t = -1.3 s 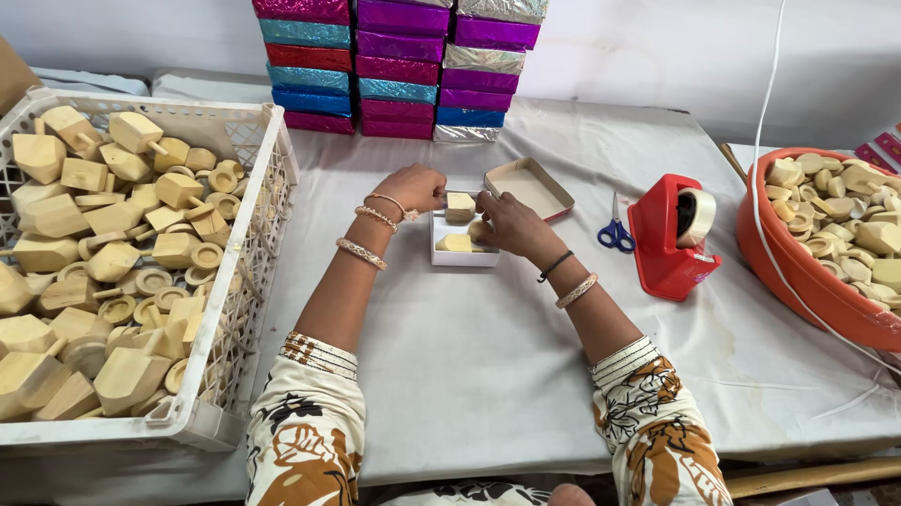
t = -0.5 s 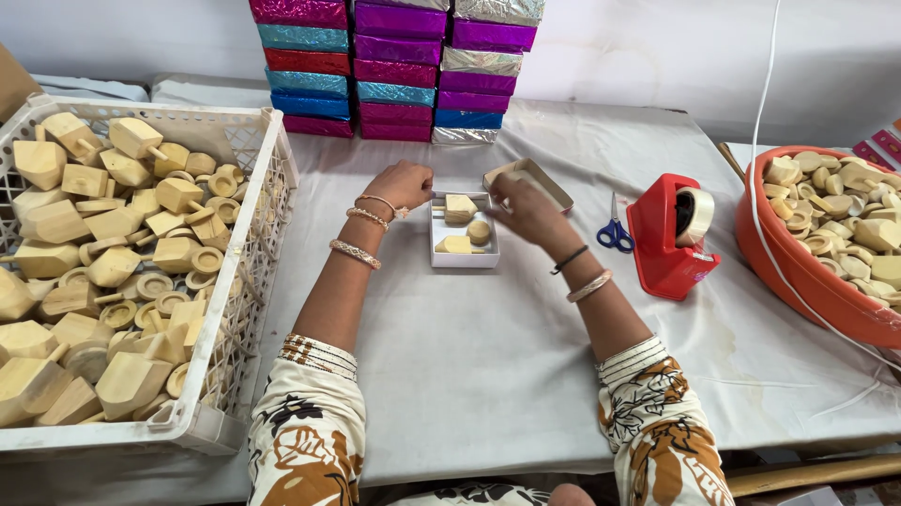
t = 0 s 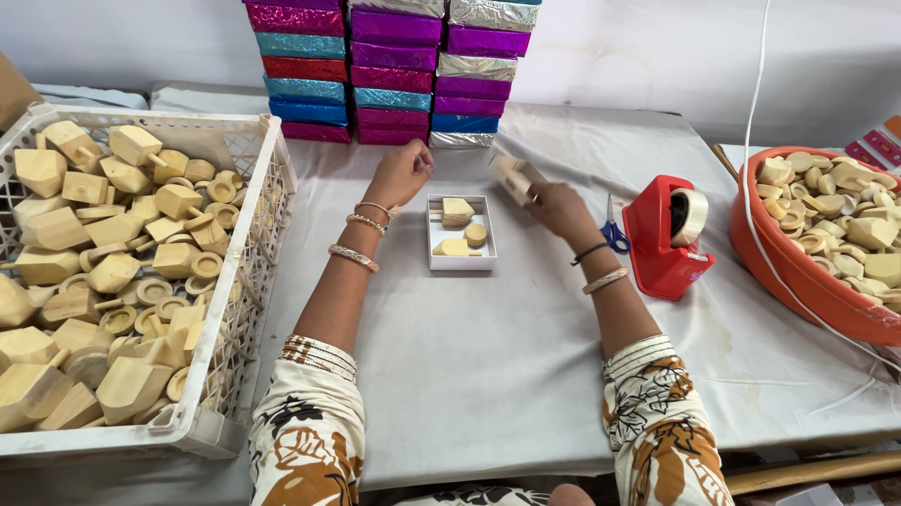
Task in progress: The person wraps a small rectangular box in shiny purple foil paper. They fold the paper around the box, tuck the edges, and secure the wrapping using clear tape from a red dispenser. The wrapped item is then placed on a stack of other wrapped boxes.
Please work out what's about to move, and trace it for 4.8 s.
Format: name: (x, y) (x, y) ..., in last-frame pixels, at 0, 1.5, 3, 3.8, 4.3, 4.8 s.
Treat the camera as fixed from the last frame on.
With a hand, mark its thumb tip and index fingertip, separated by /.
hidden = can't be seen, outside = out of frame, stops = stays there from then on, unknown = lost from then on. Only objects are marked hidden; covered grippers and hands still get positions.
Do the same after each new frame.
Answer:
floral printed box lid: (517, 179) (461, 224) (449, 211) stops
left hand: (434, 169)/(428, 165) (441, 211)/(432, 203) outside outside outside outside
right hand: (526, 206)/(530, 199) (487, 234)/(490, 211) (442, 219)/(435, 193) (437, 277)/(408, 236) (446, 248)/(428, 232) (444, 247)/(426, 230)

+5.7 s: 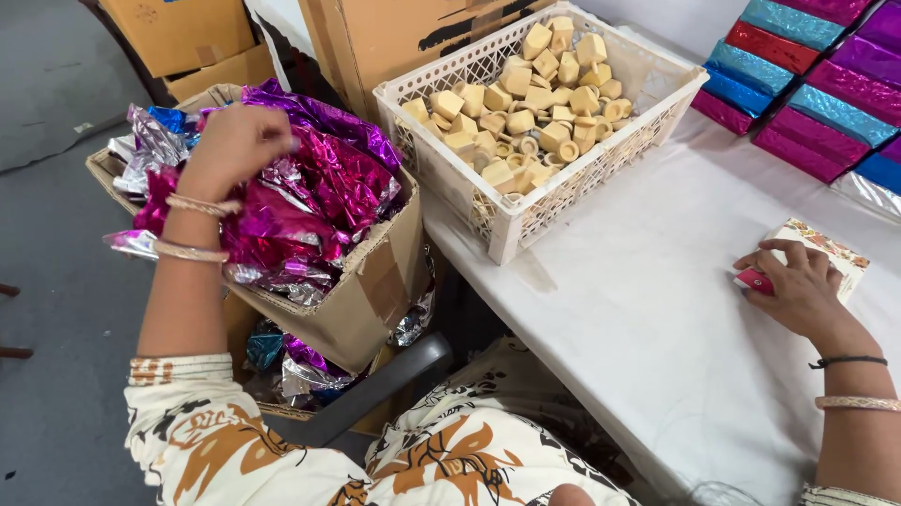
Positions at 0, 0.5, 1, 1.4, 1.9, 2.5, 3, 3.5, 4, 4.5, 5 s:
crumpled purple foil piece: (331, 122) (331, 122) (331, 122) (366, 147) (370, 147) (379, 170) (392, 124) (394, 115) (392, 135) stops
crumpled magenta foil piece: (282, 204) (308, 206) (308, 206) (308, 206) (308, 206) (308, 206) (308, 206) (308, 206) (317, 210) (339, 207) (246, 170)
left hand: (291, 155)/(283, 148) (318, 149)/(314, 138) (328, 165)/(331, 158) (343, 146)/(335, 136) (343, 133)/(342, 122) (357, 167)/(365, 161) (363, 96)/(377, 72) (372, 69)/(373, 49) (356, 177)/(347, 160) (373, 190)/(359, 176) outside

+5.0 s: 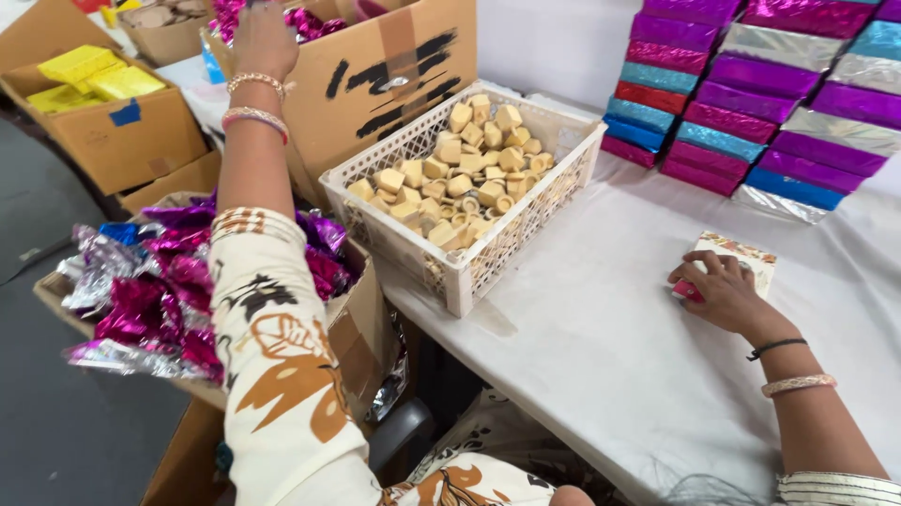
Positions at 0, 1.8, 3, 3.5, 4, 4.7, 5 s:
left hand: (284, 25)/(279, 17) outside/(394, 2) (732, 223)/(742, 218) (741, 223)/(739, 223) (741, 235)/(748, 229) (739, 235)/(746, 226) (731, 230)/(740, 204)
right hand: (683, 308)/(673, 281) (686, 308)/(676, 281) (738, 237)/(757, 226) (728, 241)/(748, 238) (743, 235)/(756, 237) (752, 242)/(760, 233) (775, 243)/(767, 242)

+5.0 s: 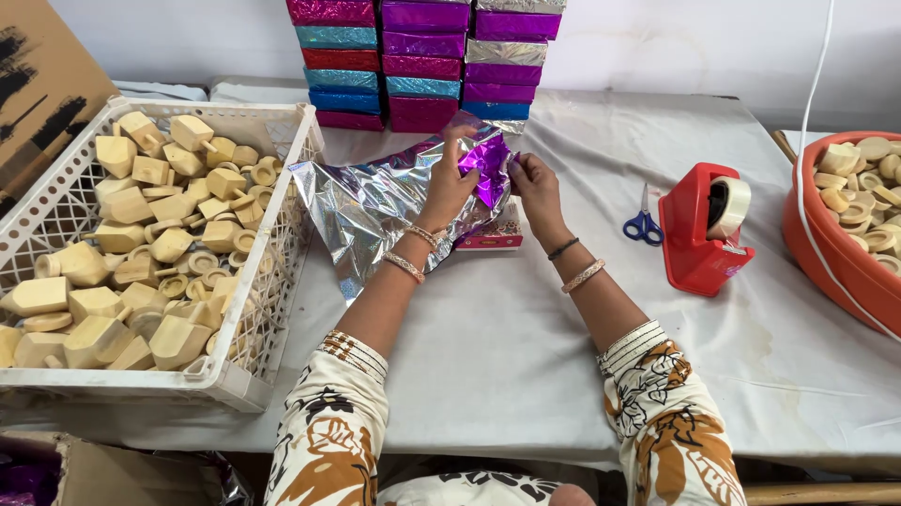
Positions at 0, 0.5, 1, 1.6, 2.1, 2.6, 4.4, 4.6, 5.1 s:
purple and silver foil sheet: (401, 194) (404, 210) (484, 180) (479, 169) (471, 178) (482, 198) (449, 158) (448, 160) (447, 171)
purple and silver foil sheet: (377, 204) (380, 222) (382, 219) (422, 166) (389, 134) (377, 129) outside (87, 159) (126, 224)
left hand: (477, 168)/(473, 143) (487, 182)/(467, 154) (463, 169)/(472, 163) (409, 146)/(415, 111) (334, 112)/(337, 59) (302, 104)/(307, 42) outside (125, 174)/(115, 135) (97, 211)/(85, 182)
right hand: (511, 164)/(506, 166) (517, 165)/(514, 157) (529, 162)/(520, 157) (535, 179)/(525, 169) (552, 185)/(537, 184) (565, 195)/(554, 186) (462, 210)/(456, 200) stops

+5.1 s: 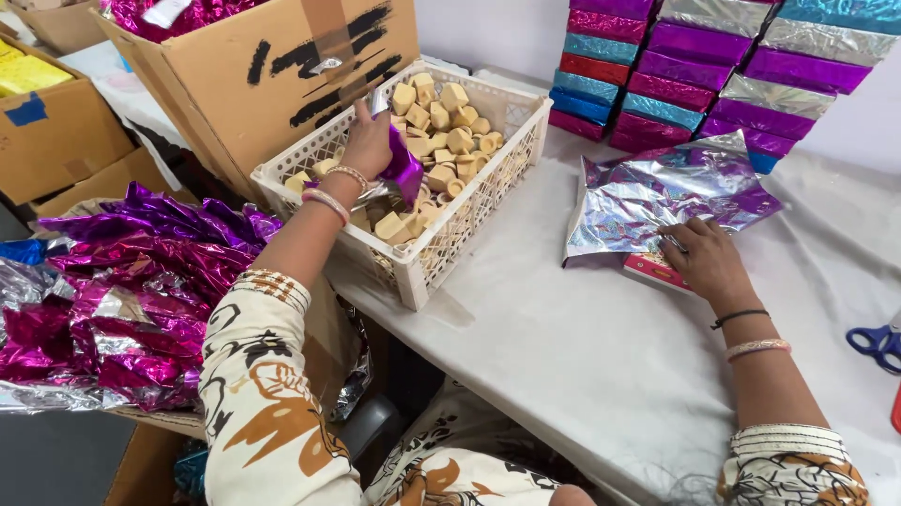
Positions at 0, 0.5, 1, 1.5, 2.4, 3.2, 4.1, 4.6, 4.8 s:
purple and silver foil sheet: (394, 155) (378, 78) outside outside outside (235, 2) outside (171, 8) (166, 0)
left hand: (383, 140)/(386, 117) (373, 81)/outside outside outside/(240, 0) outside/(233, 4) outside (222, 1)/outside (162, 25)/outside (143, 14)/(130, 3)

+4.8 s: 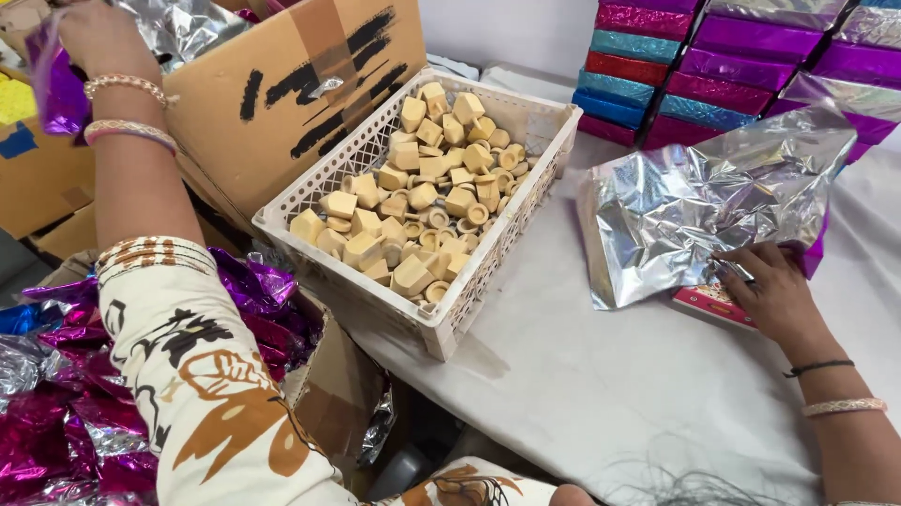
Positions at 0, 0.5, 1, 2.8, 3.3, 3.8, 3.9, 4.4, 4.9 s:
purple and silver foil sheet: (711, 205) (707, 210) (717, 205) (724, 202) (733, 193) (719, 200) (694, 194) (697, 187) (707, 193)
purple and silver foil sheet: (148, 31) (174, 27) hidden hidden hidden hidden hidden hidden hidden
left hand: (125, 49)/(111, 38) (217, 56)/(235, 53) (215, 54)/(210, 68) unknown
right hand: (725, 275)/(719, 256) (726, 278)/(720, 259) (726, 281)/(720, 260) (736, 276)/(732, 257) (741, 268)/(734, 249) (737, 271)/(734, 255) (726, 263)/(726, 245) (723, 261)/(721, 246) (827, 238)/(870, 223)

